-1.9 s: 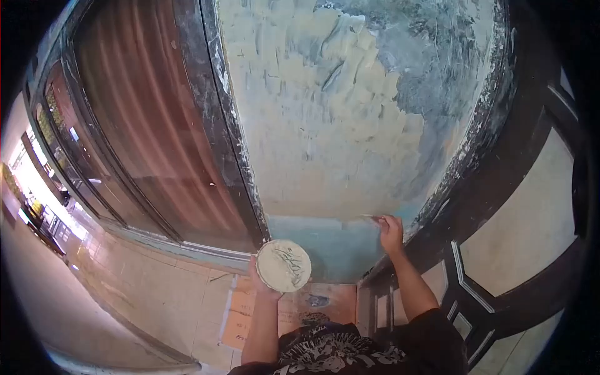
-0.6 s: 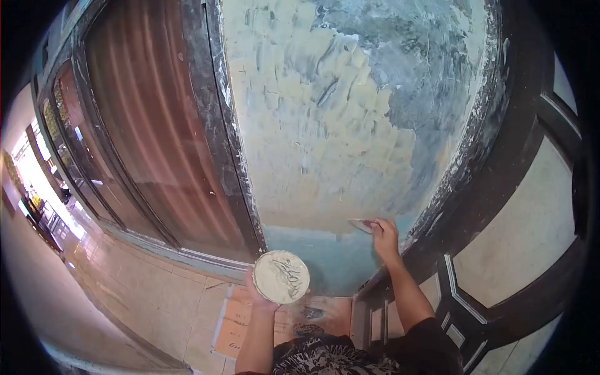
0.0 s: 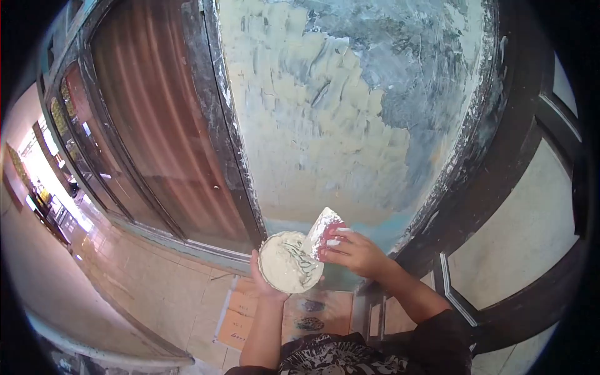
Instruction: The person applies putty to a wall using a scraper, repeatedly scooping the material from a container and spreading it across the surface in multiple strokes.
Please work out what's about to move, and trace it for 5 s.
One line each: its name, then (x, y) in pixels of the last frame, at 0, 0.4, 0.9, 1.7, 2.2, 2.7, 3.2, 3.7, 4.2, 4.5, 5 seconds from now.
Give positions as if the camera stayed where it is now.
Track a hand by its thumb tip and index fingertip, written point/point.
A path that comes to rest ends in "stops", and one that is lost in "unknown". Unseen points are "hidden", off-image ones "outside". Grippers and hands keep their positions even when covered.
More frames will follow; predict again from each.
round container of putty: (291, 262) (303, 274) (307, 274) (284, 286) (280, 290) (290, 286) (298, 273) (306, 274) (300, 272) (292, 272) (288, 269)
red putty scraper: (325, 234) (318, 240) (328, 240) (366, 230) (362, 230) (350, 233) (330, 252) (330, 253) (360, 232) (373, 234) (370, 227)
left hand: (253, 251)/(286, 236) (266, 261)/(298, 246) (269, 261)/(300, 247) (247, 280)/(272, 264) (246, 283)/(271, 268) (251, 279)/(279, 262) (261, 264)/(293, 248) (269, 263)/(299, 249) (262, 263)/(292, 248) (257, 263)/(287, 248) (254, 261)/(283, 247)
right hand: (337, 260)/(323, 256) (334, 268)/(318, 261) (340, 263)/(329, 256) (375, 228)/(375, 223) (371, 229)/(370, 225) (362, 237)/(358, 232) (346, 268)/(333, 265) (344, 267)/(334, 264) (376, 239)/(372, 234) (382, 231)/(383, 229) (379, 228)/(380, 225)

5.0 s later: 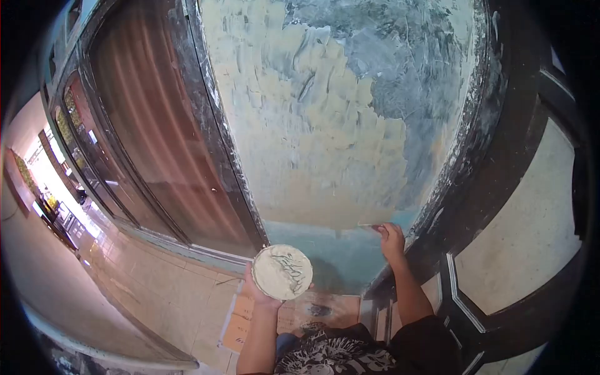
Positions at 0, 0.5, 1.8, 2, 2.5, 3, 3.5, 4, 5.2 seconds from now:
red putty scraper: (371, 227) (372, 221) (371, 224) (367, 230) (373, 227) (377, 220) (374, 213) (374, 215) (313, 258)
right hand: (381, 228)/(382, 225) (383, 223)/(383, 220) (380, 226)/(380, 222) (374, 233)/(373, 229) (380, 229)/(382, 227) (383, 224)/(382, 219) (384, 218)/(383, 215) (382, 215)/(383, 213) (330, 271)/(315, 268)

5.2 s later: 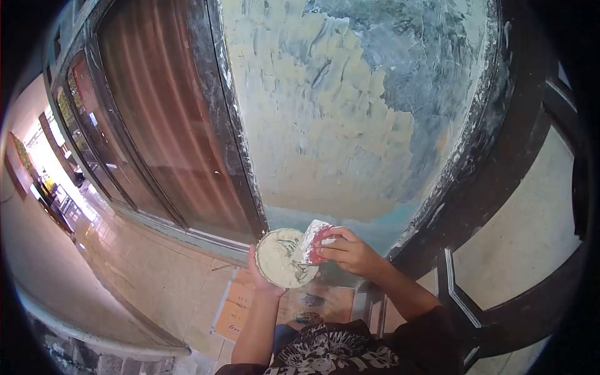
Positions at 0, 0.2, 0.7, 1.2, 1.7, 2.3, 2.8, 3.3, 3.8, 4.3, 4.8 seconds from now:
round container of putty: (287, 258) (290, 258) (276, 265) (278, 268) (276, 271) (280, 271) (285, 269) (298, 255) (301, 251) (308, 259) (301, 263)
red putty scraper: (318, 243) (311, 243) (382, 221) (382, 224) (381, 223) (384, 222) (381, 225) (359, 227) (340, 242) (344, 241) (389, 231)
left hand: (250, 246)/(283, 232) (252, 245)/(285, 233) (241, 255)/(270, 242) (242, 256)/(271, 244) (240, 260)/(267, 248) (244, 261)/(270, 248) (251, 258)/(278, 247) (264, 242)/(299, 231) (265, 237)/(296, 225) (271, 243)/(304, 233) (267, 251)/(298, 239)
right hand: (334, 257)/(320, 253) (332, 257)/(320, 252) (392, 218)/(390, 216) (389, 222)/(390, 220) (388, 223)/(389, 220) (392, 224)/(391, 219) (389, 227)/(389, 220) (374, 235)/(369, 231) (349, 258)/(342, 255) (356, 251)/(350, 247) (397, 228)/(398, 224)

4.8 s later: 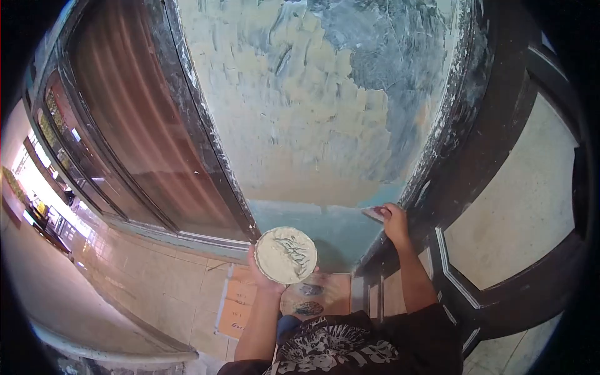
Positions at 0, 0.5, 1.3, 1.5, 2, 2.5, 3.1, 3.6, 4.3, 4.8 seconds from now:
round container of putty: (286, 255) (283, 258) (278, 255) (279, 253) (282, 244) (289, 244) (287, 241) (279, 242) (277, 248) (277, 255)
red putty scraper: (375, 214) (370, 210) (370, 211) (374, 199) (336, 220) (327, 230) (357, 200) (376, 204) (375, 210) (374, 204)
left hand: (250, 246)/(280, 231) (247, 249)/(275, 234) (243, 246)/(273, 232) (242, 244)/(273, 230) (239, 234)/(279, 215) (248, 232)/(280, 216) (248, 228)/(284, 213) (242, 231)/(276, 217) (240, 240)/(270, 224) (239, 246)/(267, 231)
right hand: (383, 210)/(383, 206) (378, 207)/(378, 204) (378, 208)/(379, 205) (380, 202)/(383, 198) (356, 229)/(349, 222) (341, 248)/(331, 244) (375, 207)/(371, 202) (382, 203)/(383, 201) stops

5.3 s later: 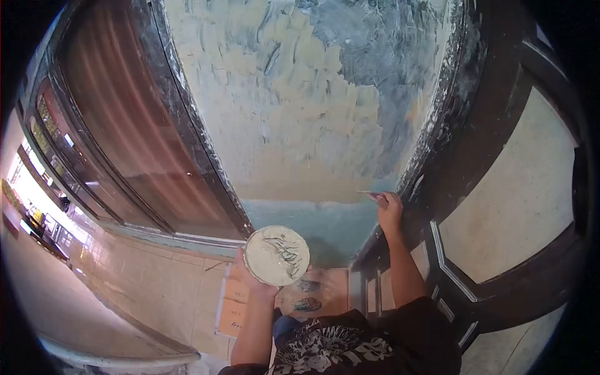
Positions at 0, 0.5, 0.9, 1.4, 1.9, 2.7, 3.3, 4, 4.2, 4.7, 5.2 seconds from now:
round container of putty: (277, 256) (286, 253) (288, 254) (290, 255) (289, 252) (280, 243) (285, 241) (294, 245) (294, 246) (296, 250) (286, 254)
red putty scraper: (372, 195) (332, 243) (321, 246) (320, 238) (370, 202) (373, 199) (362, 201) (325, 238) (323, 238) (321, 237) (376, 202)
right hand: (381, 198)/(381, 193) (346, 254)/(336, 252) (338, 255)/(328, 254) (336, 247)/(327, 243) (381, 201)/(382, 197) (379, 198)/(379, 195) (374, 202)/(371, 197) (336, 256)/(328, 249) (334, 258)/(326, 250) (334, 253)/(326, 246) (387, 199)/(388, 196)

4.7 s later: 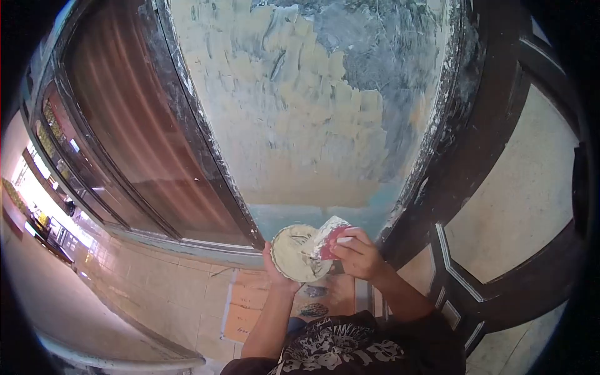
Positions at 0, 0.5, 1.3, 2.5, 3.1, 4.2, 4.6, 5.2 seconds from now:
round container of putty: (303, 253) (293, 257) (287, 257) (267, 225) (206, 164) (179, 145) (167, 151) (162, 164)
red putty scraper: (328, 239) (382, 205) (381, 201) (367, 161) (213, 115) (166, 108) (211, 22) outside
left hand: (265, 242)/(297, 229) (254, 249)/(286, 232) (251, 248)/(285, 233) (209, 225)/(261, 194) (149, 171)/(199, 127) (130, 154)/(170, 117) (122, 157)/(164, 116) (120, 171)/(155, 136)
right hand: (341, 256)/(333, 248) (392, 203)/(393, 200) (389, 201)/(390, 199) (385, 152)/(384, 148) (246, 143)/(230, 129) (188, 113)/(171, 102) (212, 7)/(210, 5) outside

